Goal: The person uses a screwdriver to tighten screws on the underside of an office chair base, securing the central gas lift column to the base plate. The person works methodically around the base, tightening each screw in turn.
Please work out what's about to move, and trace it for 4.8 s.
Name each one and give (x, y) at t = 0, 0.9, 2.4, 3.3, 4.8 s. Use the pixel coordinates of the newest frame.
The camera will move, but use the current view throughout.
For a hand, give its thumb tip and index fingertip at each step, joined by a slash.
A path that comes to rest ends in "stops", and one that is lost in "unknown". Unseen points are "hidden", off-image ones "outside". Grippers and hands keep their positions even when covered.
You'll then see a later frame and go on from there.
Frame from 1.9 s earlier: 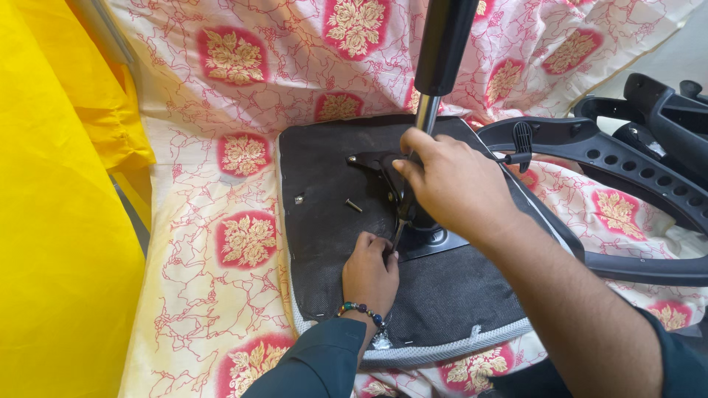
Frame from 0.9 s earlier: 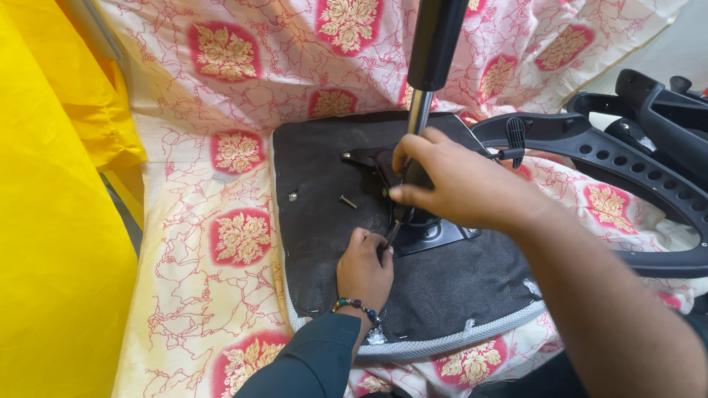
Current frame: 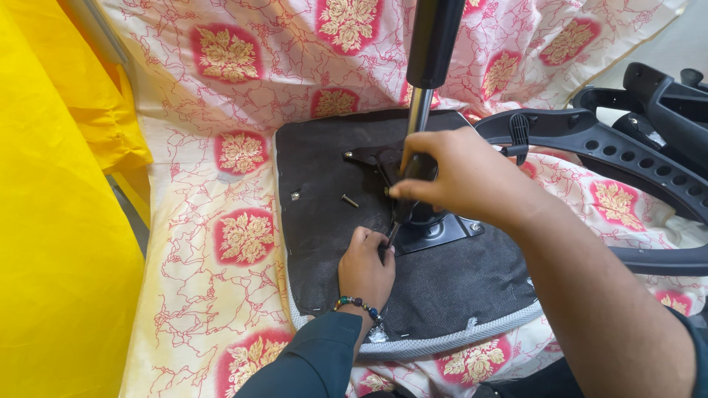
right hand: (395, 193)/(414, 172) (391, 172)/(425, 160) (418, 179)/(405, 158) (393, 213)/(393, 186) (405, 212)/(395, 186)

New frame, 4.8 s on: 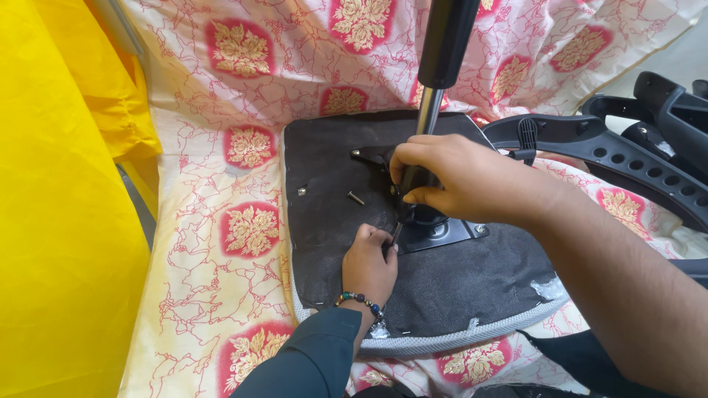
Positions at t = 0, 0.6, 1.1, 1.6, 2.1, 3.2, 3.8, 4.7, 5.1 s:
right hand: (411, 205)/(402, 179) (406, 187)/(427, 157) (401, 191)/(410, 177) (408, 201)/(386, 181) (391, 168)/(418, 153) (388, 183)/(383, 140) (387, 174)/(410, 160) (392, 173)/(420, 147) (404, 184)/(426, 162)

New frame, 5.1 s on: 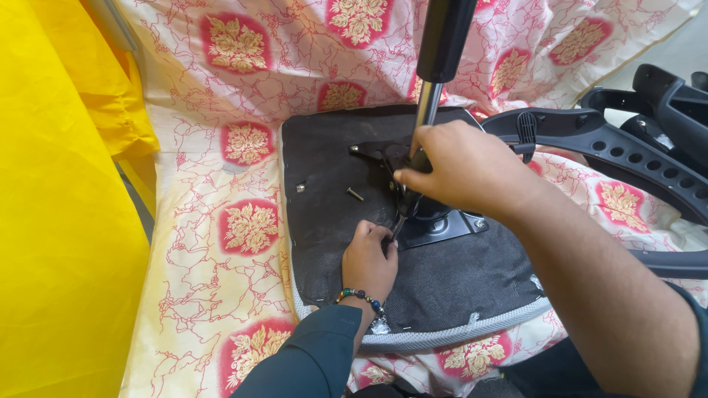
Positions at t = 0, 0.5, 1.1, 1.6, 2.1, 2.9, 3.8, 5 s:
black-handled screwdriver: (409, 198) (399, 197) (395, 194) (393, 213) (363, 176) (459, 186) (593, 210) (565, 188)
left hand: (394, 242)/(390, 241) (392, 241)/(386, 237) (392, 240)/(386, 235) (390, 243)/(386, 220) (387, 242)/(382, 231) (381, 241)/(382, 222) (387, 249)/(392, 242) (390, 242)/(390, 228)
right hand: (403, 180)/(426, 158) (403, 195)/(390, 173) (377, 172)/(388, 145) (396, 243)/(373, 220) (340, 176)/(345, 160) (488, 151)/(490, 144) (646, 188)/(658, 182) (611, 165)/(608, 161)

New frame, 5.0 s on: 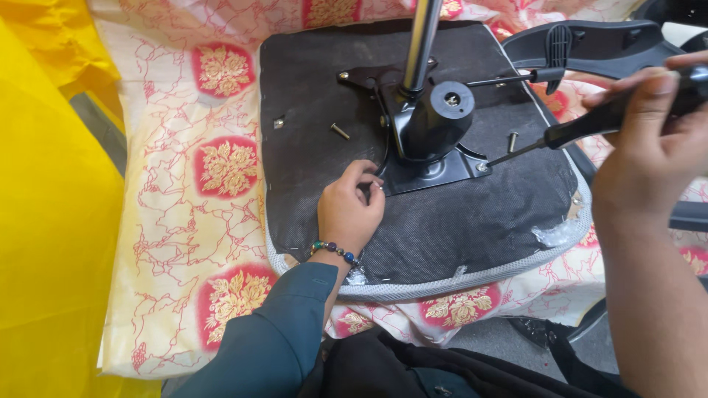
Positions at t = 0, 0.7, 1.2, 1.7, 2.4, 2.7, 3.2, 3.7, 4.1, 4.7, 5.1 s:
black-handled screwdriver: (592, 124) (566, 122) (568, 119) (545, 116) (545, 107) (551, 103) (544, 104) (552, 104) (566, 100) (560, 103) (550, 88)
left hand: (374, 187)/(375, 170) (372, 185)/(374, 174) (373, 186)/(375, 175) (385, 186)/(382, 172) (496, 171)/(494, 150) (502, 164)/(493, 156) (495, 169)/(483, 163) (496, 169)/(491, 159) (500, 167)/(490, 157) (496, 165)/(489, 155) (502, 165)/(494, 150)
right hand: (662, 91)/(659, 86) (609, 76)/(627, 75) (611, 71)/(628, 67) (552, 71)/(571, 52) (539, 95)/(541, 60) (533, 68)/(559, 47) (534, 73)/(554, 23) (544, 45)/(571, 47) (567, 98)/(546, 75) (542, 74)/(575, 40) (557, 64)/(554, 44)

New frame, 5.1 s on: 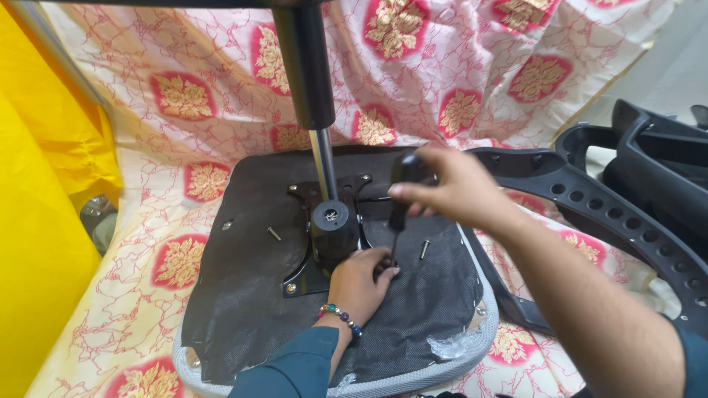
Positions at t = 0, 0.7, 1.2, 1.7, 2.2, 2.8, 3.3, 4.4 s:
black-handled screwdriver: (399, 210) (387, 136) (384, 138) (375, 140) (369, 133) (373, 132) (379, 131) (369, 125)
left hand: (396, 269)/(390, 256) (391, 267)/(389, 256) (391, 267)/(389, 257) (429, 288)/(419, 265) (335, 129)/(290, 119) (335, 124)/(321, 127) (336, 121)/(323, 127) (338, 119)/(326, 130)
right hand: (393, 194)/(402, 177) (385, 127)/(401, 118) (382, 129)/(397, 115) (375, 135)/(380, 106) (366, 120)/(369, 93) (361, 106)/(372, 89) (367, 110)/(380, 105) (356, 103)/(384, 113)

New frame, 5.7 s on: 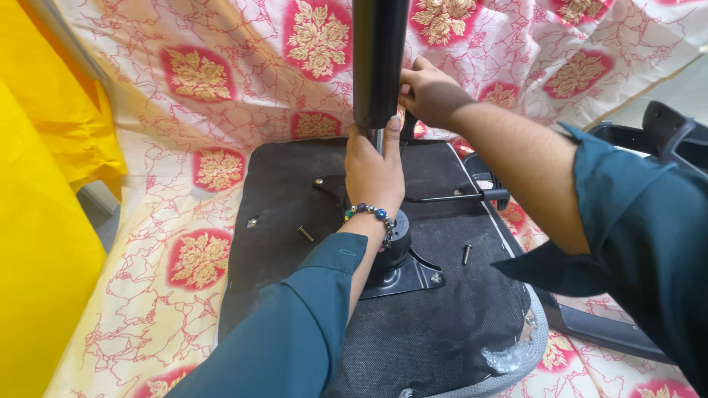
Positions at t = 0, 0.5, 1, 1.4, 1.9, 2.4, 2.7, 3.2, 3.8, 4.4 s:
black-handled screwdriver: (408, 127) (409, 131) (420, 129) (413, 132) (416, 136) (422, 134) (421, 138) (419, 136) (410, 126) (416, 128)
right hand: (396, 98)/(390, 83) (415, 127)/(406, 120) (415, 127)/(416, 101) (405, 104)/(425, 95) (414, 126)/(440, 128) (426, 132)/(424, 107) (424, 125)/(437, 125) (428, 132)/(425, 117) (392, 98)/(426, 112) (407, 85)/(424, 100)

